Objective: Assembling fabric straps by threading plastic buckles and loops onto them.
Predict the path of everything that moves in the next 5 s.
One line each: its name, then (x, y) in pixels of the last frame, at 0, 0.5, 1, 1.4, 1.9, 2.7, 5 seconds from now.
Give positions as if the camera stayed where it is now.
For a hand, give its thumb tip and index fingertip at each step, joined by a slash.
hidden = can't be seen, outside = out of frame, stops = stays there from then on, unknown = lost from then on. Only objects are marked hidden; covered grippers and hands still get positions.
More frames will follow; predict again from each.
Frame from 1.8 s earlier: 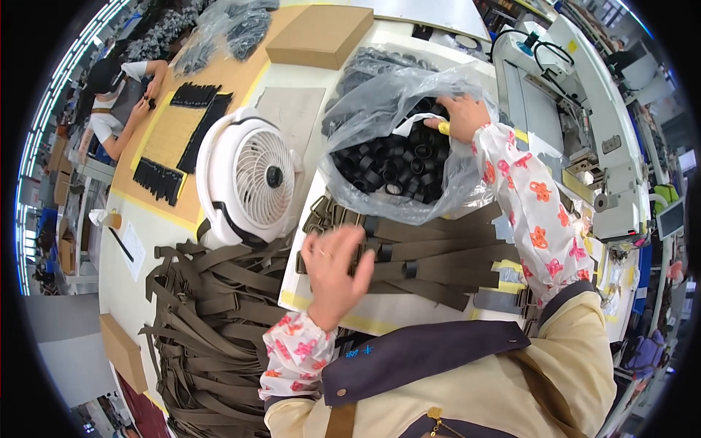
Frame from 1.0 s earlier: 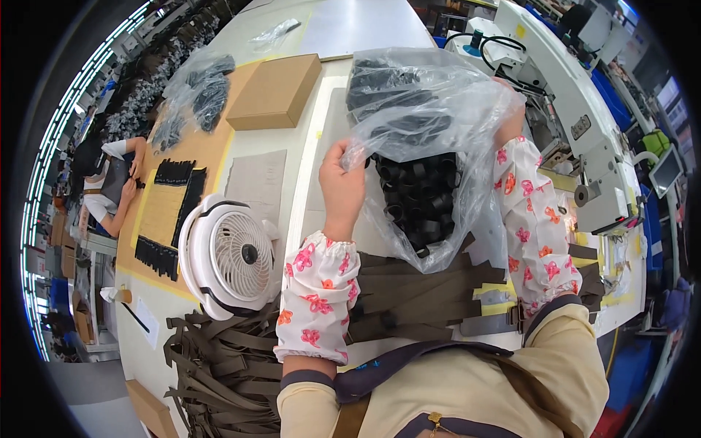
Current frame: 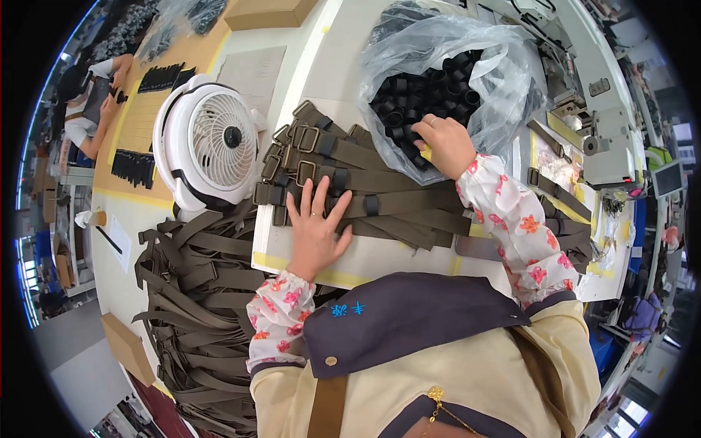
small black loop: hidden (371, 229) (359, 243) (361, 253) (355, 264) (359, 273) hidden
left hand: (346, 227)/(350, 196) (365, 237)/(361, 229) (359, 259)/(352, 256) (344, 277)/(339, 274) (246, 335)/(241, 337) (227, 295)/(226, 282) (340, 270)/(329, 265)
right hand: (422, 142)/(416, 127) (385, 232)/(374, 222) (365, 256)/(354, 233) (363, 252)/(360, 243) (358, 264)/(358, 257) (363, 276)/(359, 267) (381, 257)/(378, 250)

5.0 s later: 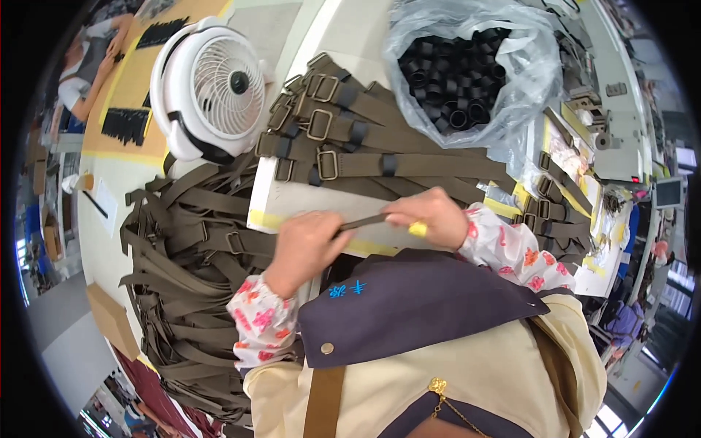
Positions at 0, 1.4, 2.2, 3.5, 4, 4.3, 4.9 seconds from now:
olive strap with buckle: (361, 222) (384, 197) stops
small black loop: hidden (378, 195) (365, 227) (362, 221) (421, 138) (385, 169) (413, 159)
olive strap with buckle: hidden hidden hidden (222, 297) (292, 207) (303, 185) (306, 176)
left hand: (348, 234)/(337, 228) (372, 208)/(366, 206) (353, 232)/(343, 222) (255, 317)/(248, 310) (209, 265)/(227, 271) (238, 226)/(239, 231) (366, 169)/(370, 142)
right hand: (395, 223)/(391, 215) (400, 179)/(399, 202) (380, 222)/(377, 219) (370, 215)/(357, 217) (430, 142)/(413, 132) (386, 174)/(385, 165) (413, 163)/(410, 158)

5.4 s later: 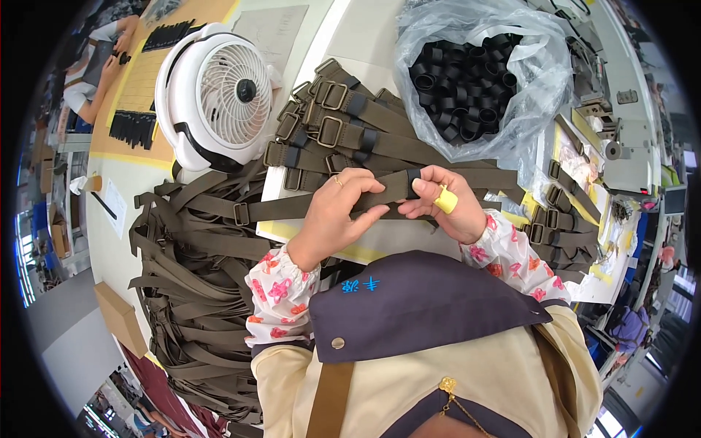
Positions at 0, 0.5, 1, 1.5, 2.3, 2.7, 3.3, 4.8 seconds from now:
small black loop: (414, 183) (409, 224) (332, 212) (349, 195) (349, 207) stops
olive strap with buckle: (323, 204) (314, 228) (370, 208) (396, 206) stops
small black loop: hidden hidden hidden (474, 111) (401, 227) (382, 223) (405, 211) (336, 216)
olive strap with buckle: hidden hidden hidden hidden hidden hidden (186, 179) (379, 210)
left hand: (376, 199)/(378, 187) (375, 239)/(377, 232) (338, 219)/(328, 212) (368, 218)/(369, 187) (394, 240)/(391, 231) (371, 231)/(366, 220) (187, 185)/(184, 179) (345, 222)/(336, 214)
right hand: (420, 179)/(414, 181) (407, 219)/(407, 224) (433, 208)/(432, 197) (474, 124)/(482, 118) (409, 221)/(400, 200) (390, 228)/(395, 216) (408, 217)/(401, 201) (440, 203)/(433, 193)

